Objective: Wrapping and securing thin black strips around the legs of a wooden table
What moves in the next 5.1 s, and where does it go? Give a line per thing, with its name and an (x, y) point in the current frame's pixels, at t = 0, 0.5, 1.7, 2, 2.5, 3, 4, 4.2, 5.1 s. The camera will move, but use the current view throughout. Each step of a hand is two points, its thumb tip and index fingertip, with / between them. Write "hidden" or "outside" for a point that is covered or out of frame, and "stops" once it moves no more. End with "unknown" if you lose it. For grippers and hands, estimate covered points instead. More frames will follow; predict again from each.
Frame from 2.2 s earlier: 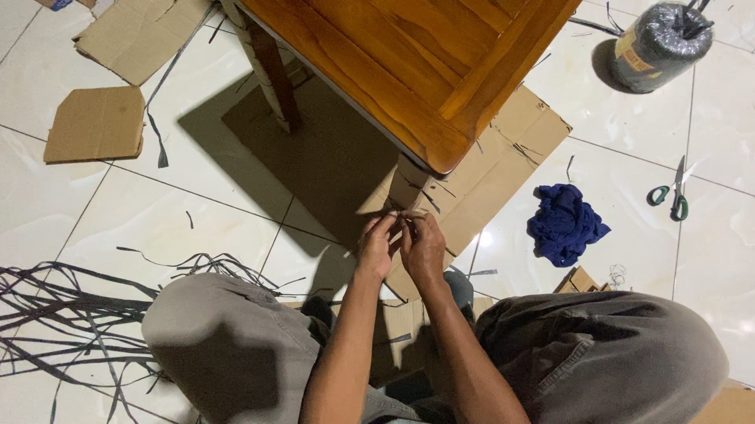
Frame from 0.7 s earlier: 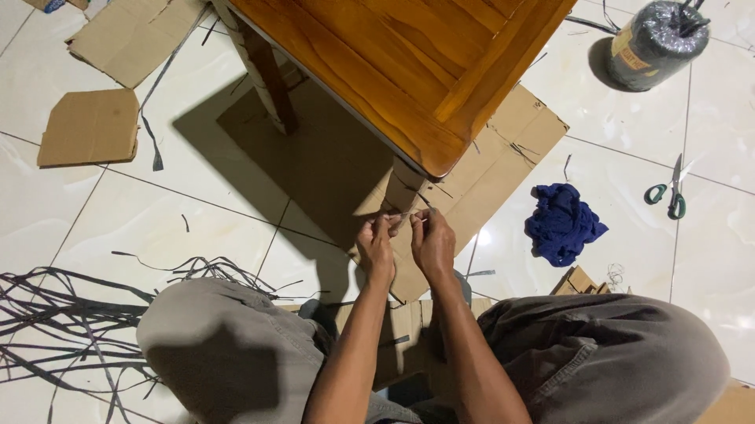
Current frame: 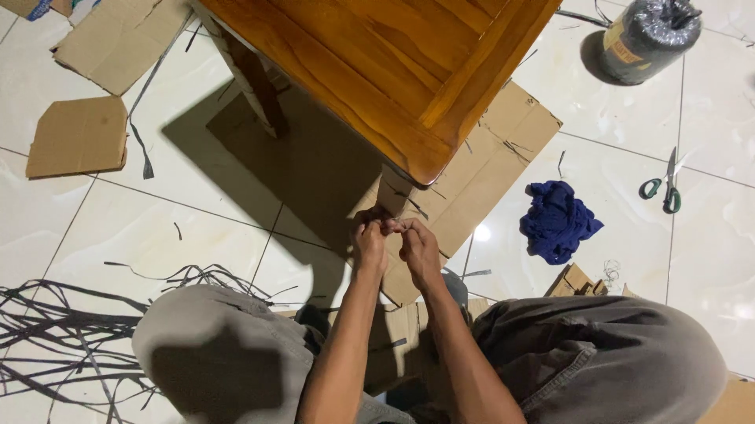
thin black strip: (395, 224) (396, 225) (389, 238) (398, 236) (398, 234) (395, 233) (393, 225) stops
left hand: (380, 221)/(365, 221) (379, 228)/(375, 221) (394, 237)/(393, 243) (399, 244)/(399, 242) (389, 247)/(396, 241) (387, 245)/(392, 241) (391, 223)/(386, 226) stops
right hand: (407, 232)/(393, 230) (406, 228)/(404, 221) (387, 246)/(388, 245) (405, 236)/(405, 235) (403, 232)/(399, 233) (401, 238)/(398, 232) (397, 234)/(395, 228) (399, 230)/(402, 226) (397, 233)/(393, 230)

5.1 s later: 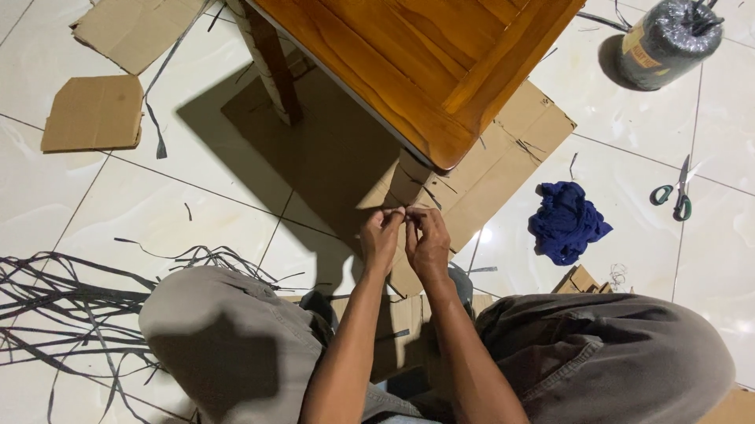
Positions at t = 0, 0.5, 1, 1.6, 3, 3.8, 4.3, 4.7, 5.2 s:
thin black strip: (403, 210) (405, 212) (407, 211) (409, 211) (399, 229) (355, 264) (322, 281) (321, 286) (337, 273)
left hand: (403, 211)/(401, 214) (405, 217)/(404, 215) (399, 211)/(396, 218) (392, 214)/(393, 215) (403, 223)/(402, 222) (349, 255)/(350, 251) (299, 270)/(289, 263) (289, 272)/(273, 260) (302, 263)/(293, 247)
right hand: (408, 219)/(405, 215) (411, 218)/(409, 214) (416, 218)/(419, 214) (420, 216)/(427, 219) (403, 244)/(401, 244) (361, 270)/(357, 271) (323, 293)/(328, 298) (331, 290)/(338, 295) (344, 276)/(348, 280)

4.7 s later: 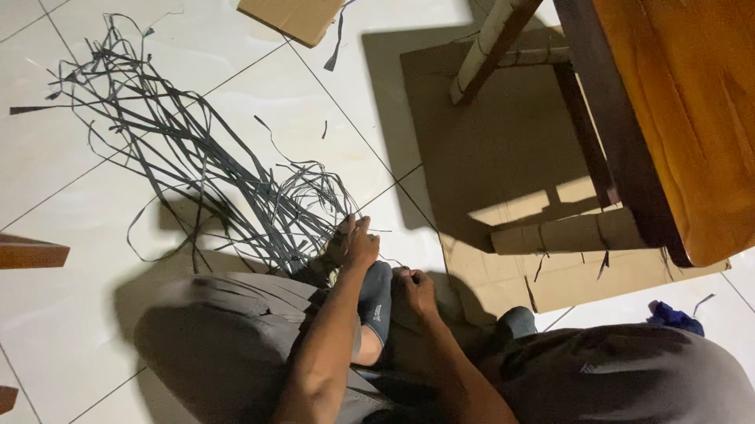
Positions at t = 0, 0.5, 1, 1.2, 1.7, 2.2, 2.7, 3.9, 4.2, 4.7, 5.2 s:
thin black strip: (395, 264) (413, 260) hidden hidden hidden hidden hidden hidden hidden hidden hidden
thin black strip: (368, 230) (383, 228) (447, 270) (443, 262) (424, 257) (434, 254) (480, 258) (503, 258) (510, 251) (486, 276) (495, 259)
left hand: (376, 235)/(365, 216) (402, 236)/(402, 218) (442, 296)/(435, 293) (441, 262)/(440, 261) (392, 222)/(396, 225) (414, 218)/(410, 217) (486, 244)/(477, 246) (469, 232)/(465, 235) (493, 226)/(492, 213) (490, 229)/(482, 224) (457, 232)/(451, 244)
right hand: (403, 273)/(405, 280) (419, 267)/(419, 272) (458, 252)/(456, 249) (451, 258)/(449, 257) (449, 273)/(448, 280) (460, 276)/(458, 284) (497, 260)/(482, 259) (546, 280)/(541, 287) (529, 249)/(526, 250) (514, 250)/(516, 252) (514, 266)/(511, 269)

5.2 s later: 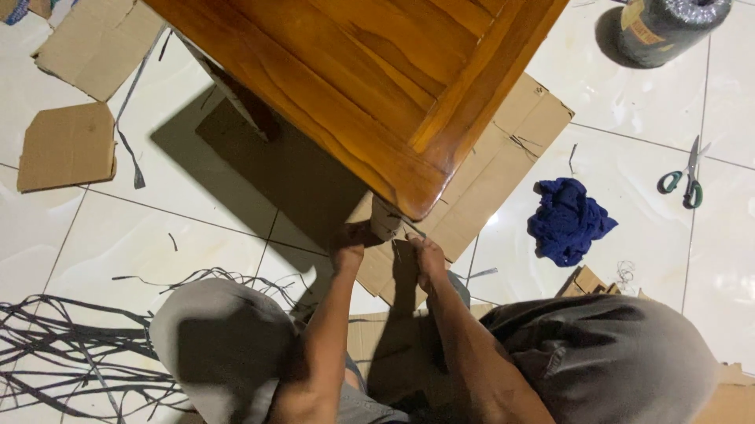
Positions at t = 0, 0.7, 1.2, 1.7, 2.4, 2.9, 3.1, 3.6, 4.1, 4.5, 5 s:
left hand: (353, 235)/(357, 249) (374, 241)/(370, 241) (389, 244)/(389, 243) (392, 243)/(390, 240) (387, 251)/(386, 243) (384, 247)/(384, 244) (383, 239)/(383, 241) (382, 229)/(382, 232) (386, 238)/(384, 233) (382, 234)/(369, 226) (382, 232)/(380, 232)
right hand: (410, 237)/(410, 240) (385, 252)/(386, 258) (394, 249)/(394, 255) (386, 259)/(386, 263) (386, 240)/(389, 240) (392, 251)/(389, 240) (388, 247)/(389, 243) stops

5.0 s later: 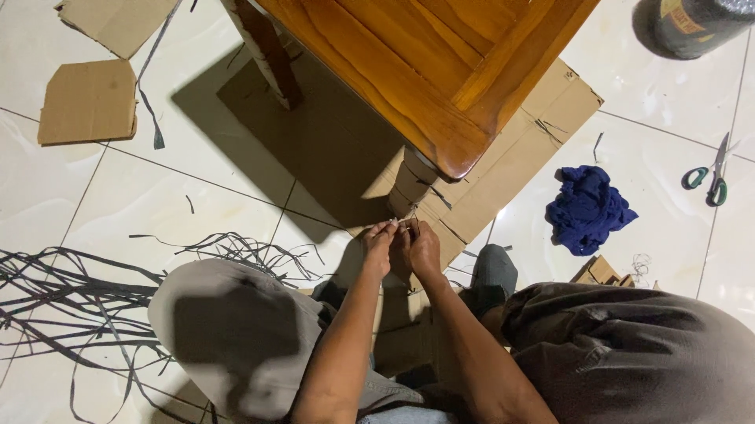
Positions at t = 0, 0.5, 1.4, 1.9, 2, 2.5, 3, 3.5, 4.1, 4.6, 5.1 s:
left hand: (396, 219)/(393, 219) (381, 223)/(366, 221) (380, 227)/(371, 224) (363, 222)/(364, 220) (386, 216)/(381, 214) (382, 220)/(368, 220) (396, 224)/(393, 231) (402, 231)/(401, 231) (398, 234)/(399, 228) (391, 227)/(394, 225) (395, 218)/(388, 222)
right hand: (403, 231)/(404, 226) (415, 229)/(416, 222) (421, 221)/(421, 219) (418, 222)/(421, 220) (416, 225)/(420, 223) (418, 228)/(422, 223) (402, 238)/(400, 239) (413, 224)/(408, 225) (406, 225)/(407, 225) (407, 233)/(405, 226) (402, 225)/(402, 222)

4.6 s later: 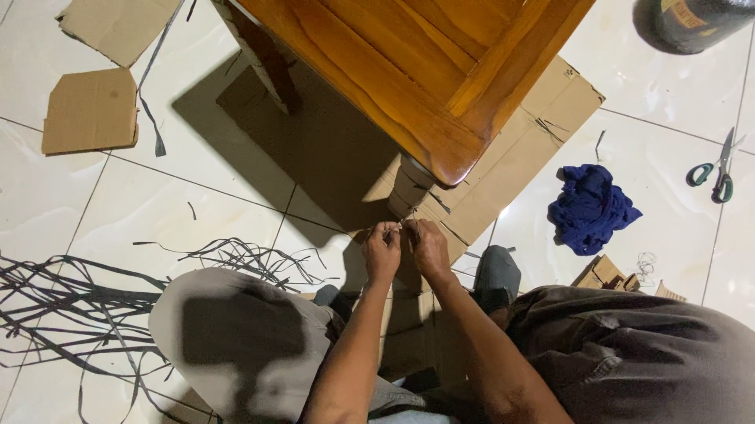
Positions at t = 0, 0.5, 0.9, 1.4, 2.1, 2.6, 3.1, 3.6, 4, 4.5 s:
left hand: (392, 231)/(395, 229) (397, 221)/(390, 225) (397, 222)/(393, 227) (398, 221)/(395, 226) (398, 229)/(400, 224) (397, 231)/(398, 226) (395, 224)/(397, 230) (391, 222)/(390, 227) (407, 224)/(408, 227) (402, 220)/(396, 218)

